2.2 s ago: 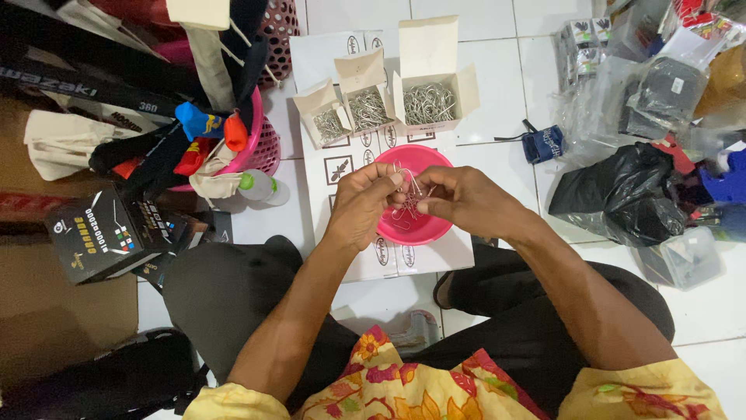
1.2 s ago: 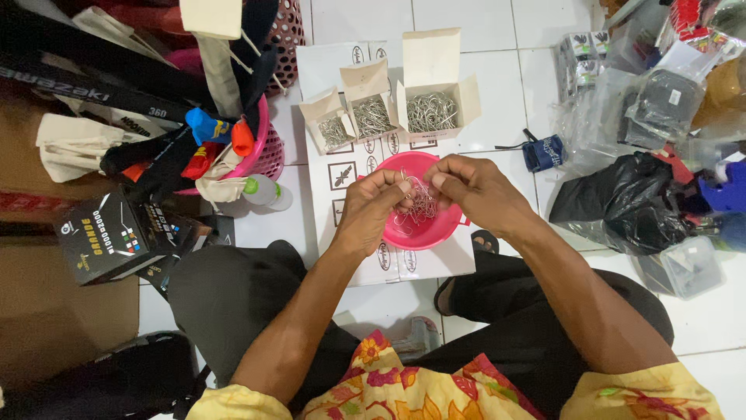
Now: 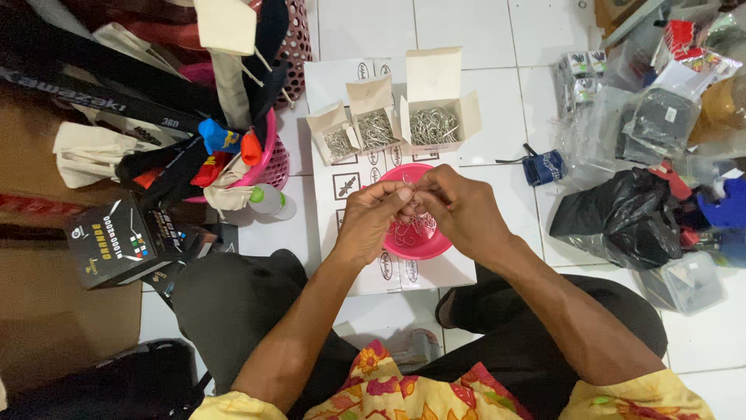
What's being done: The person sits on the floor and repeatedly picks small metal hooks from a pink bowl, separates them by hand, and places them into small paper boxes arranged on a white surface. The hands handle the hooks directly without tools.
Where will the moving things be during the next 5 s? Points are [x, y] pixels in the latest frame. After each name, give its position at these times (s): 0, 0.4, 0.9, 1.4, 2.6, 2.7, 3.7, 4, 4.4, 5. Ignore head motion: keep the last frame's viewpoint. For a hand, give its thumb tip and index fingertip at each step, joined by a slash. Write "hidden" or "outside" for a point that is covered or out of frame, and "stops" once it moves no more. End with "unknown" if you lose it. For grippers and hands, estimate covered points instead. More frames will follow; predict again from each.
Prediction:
silver metal hook: [407, 189] [391, 183] [219, 155] [179, 161] [251, 150] [279, 154] [414, 201] [397, 182] [408, 187] [412, 192]
silver metal hook: [416, 196] [399, 193] hidden hidden hidden hidden hidden hidden hidden hidden
left hand: [410, 193]/[412, 188] [391, 183]/[392, 180] [218, 157]/[225, 151] [177, 167]/[189, 157] [250, 156]/[258, 149] [279, 157]/[282, 149] [417, 203]/[418, 199] [402, 190]/[404, 189] [411, 195]/[414, 194] [417, 198]/[420, 195]
right hand: [420, 197]/[419, 186] [404, 193]/[407, 191] [358, 163]/[362, 164] [345, 141]/[348, 139] [406, 202]/[411, 209] [411, 200]/[407, 199] [427, 209]/[426, 200] [425, 212]/[420, 212] [423, 205]/[427, 209] [424, 203]/[427, 205]

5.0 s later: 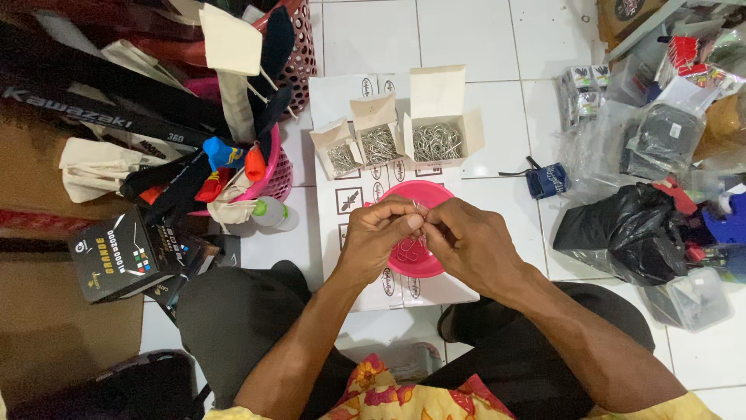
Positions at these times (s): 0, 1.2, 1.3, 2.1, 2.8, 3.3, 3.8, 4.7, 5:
silver metal hook: [415, 211] [171, 176] [161, 179] [201, 177] [249, 175] [266, 171] [363, 196] [424, 222] [420, 221]
tangled bunch of metal hooks: [411, 249] [411, 249] [411, 249] [409, 231] [407, 241] [410, 239] [414, 234] [422, 236] [422, 233]
left hand: [420, 217]/[423, 214] [177, 185]/[189, 176] [166, 188]/[177, 176] [203, 186]/[216, 176] [254, 180]/[258, 173] [271, 179]/[273, 172] [366, 198]/[367, 195] [425, 230]/[429, 226] [416, 224]/[422, 223]
right hand: [427, 223]/[430, 225] [345, 169]/[350, 168] [346, 164]/[350, 162] [423, 226]/[415, 220] [405, 238]/[411, 219] [420, 222]/[413, 227] [427, 226]/[423, 220] [438, 214]/[436, 214] [437, 216]/[435, 213]

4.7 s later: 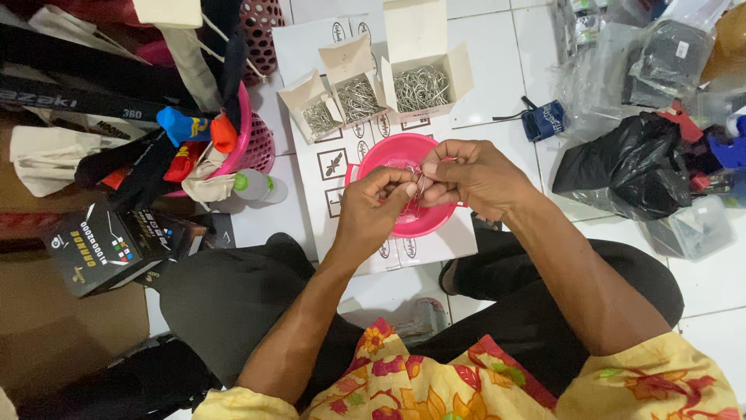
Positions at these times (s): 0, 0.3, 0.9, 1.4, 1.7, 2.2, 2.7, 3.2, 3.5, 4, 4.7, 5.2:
silver metal hook: [411, 177] [407, 177] [391, 165] [383, 153] [384, 158] [382, 157] [96, 150] [88, 157] [117, 150] [170, 137] [181, 136] [199, 130]
tangled bunch of metal hooks: [413, 192] [413, 190] [408, 191] [400, 203] stops
silver metal hook: hidden hidden [407, 169] [398, 163] [390, 169] [386, 170] hidden hidden hidden hidden hidden hidden
left hand: [414, 186]/[418, 181] [403, 181]/[409, 178] [387, 176]/[392, 177] [380, 165]/[387, 158] [385, 168]/[389, 160] [385, 165]/[386, 161] [109, 165]/[119, 148] [95, 173]/[112, 152] [125, 167]/[135, 152] [180, 151]/[185, 136] [194, 148]/[198, 134] [211, 143]/[215, 130]
right hand: [427, 167]/[424, 168] [425, 169]/[424, 166] [420, 171]/[415, 171] [408, 171]/[406, 170] [397, 177]/[396, 175] [388, 173]/[386, 173] [345, 146]/[349, 146] [315, 125]/[325, 121] [387, 171]/[390, 186] [399, 183]/[395, 177] [401, 181]/[403, 178] [419, 190]/[418, 183]

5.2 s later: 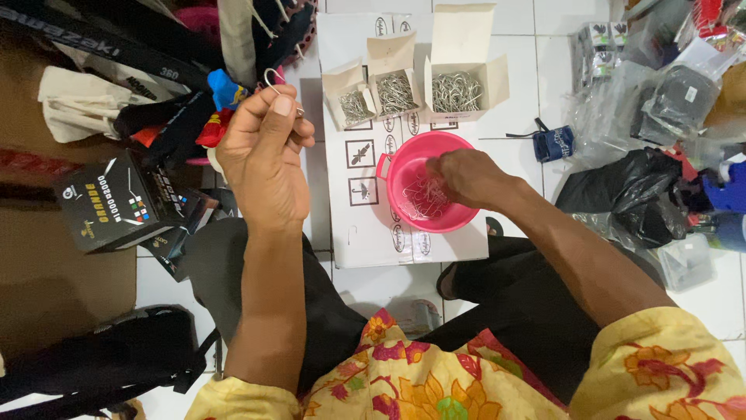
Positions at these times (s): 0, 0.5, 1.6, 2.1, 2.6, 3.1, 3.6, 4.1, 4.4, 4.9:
silver metal hook: [275, 86] [276, 84] [412, 142] [443, 159] [422, 143] [426, 140] [424, 141] [425, 142] [360, 103] [140, 90]
silver metal hook: hidden hidden hidden hidden [443, 160] [450, 140] [437, 149] [436, 153] [435, 143] hidden
left hand: [286, 100]/[287, 90] [287, 99]/[288, 89] [417, 151]/[419, 144] [443, 170]/[442, 159] [423, 152]/[427, 151] [423, 144]/[425, 139] [423, 144]/[423, 140] [424, 146]/[423, 142] [365, 110]/[364, 112] [155, 109]/[163, 99]
right hand: [445, 186]/[444, 179] [423, 182]/[424, 180] [452, 164]/[444, 148] [455, 175]/[450, 161] [452, 166]/[448, 160] [460, 151]/[460, 151] [442, 152]/[448, 155] [439, 154]/[441, 157] [440, 144]/[437, 148] [361, 108]/[363, 103]

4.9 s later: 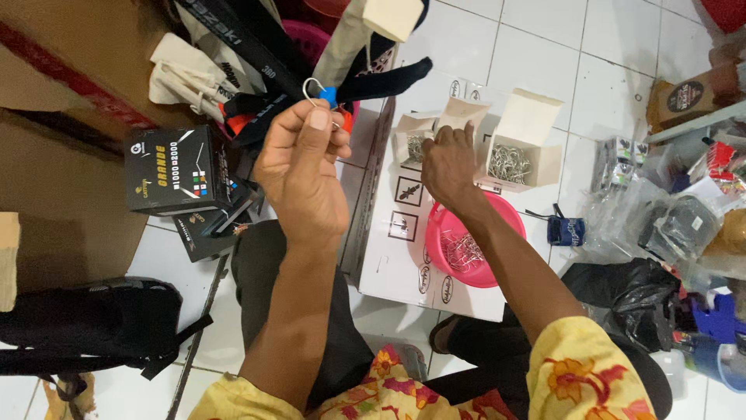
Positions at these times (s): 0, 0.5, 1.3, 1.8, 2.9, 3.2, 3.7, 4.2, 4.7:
silver metal hook: [312, 96] [324, 99] [401, 121] [493, 212] [499, 230] [499, 229] [496, 218] stops
tangled bunch of metal hooks: [462, 250] [462, 250] [460, 248] [493, 247] [503, 254] [507, 255] [500, 256] stops
left hand: [321, 116]/[322, 107] [327, 117]/[330, 109] [402, 135]/[400, 130] [491, 222]/[494, 217] [492, 235]/[498, 234] [494, 235]/[498, 234] [493, 223]/[494, 224] stops
right hand: [428, 154]/[431, 150] [460, 173]/[457, 182] [470, 237]/[469, 234] [506, 240]/[501, 238] [519, 245]/[514, 246] [518, 233]/[514, 234] [511, 242]/[509, 218] [522, 244]/[515, 217] [524, 245]/[517, 220]

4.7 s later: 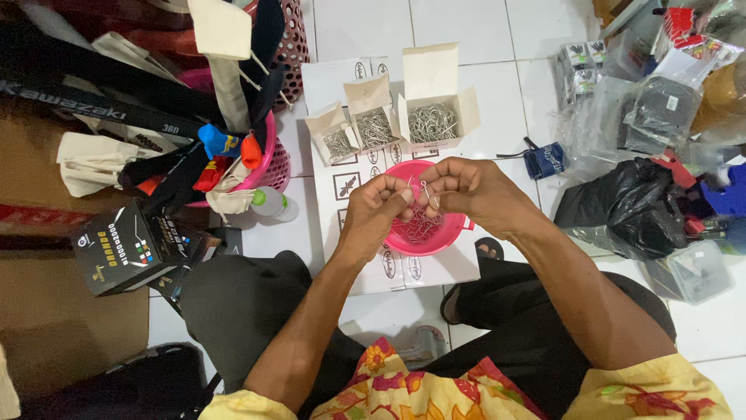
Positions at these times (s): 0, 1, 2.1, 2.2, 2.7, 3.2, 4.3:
silver metal hook: [410, 187] [410, 191] [416, 204] [418, 205] [406, 189] [400, 180] [408, 186]
silver metal hook: [427, 194] [428, 192] [430, 203] [429, 205] [415, 192] [412, 180] [419, 187]
left hand: [409, 194]/[409, 191] [408, 198]/[411, 198] [415, 207]/[424, 207] [419, 207]/[424, 209] [403, 190]/[409, 190] [400, 183]/[405, 182] [405, 188]/[411, 186]
right hand: [434, 204]/[422, 182] [439, 196]/[423, 186] [438, 183]/[435, 187] [437, 186]/[431, 186] [425, 196]/[418, 192] [418, 194]/[418, 197] [420, 201]/[417, 200]

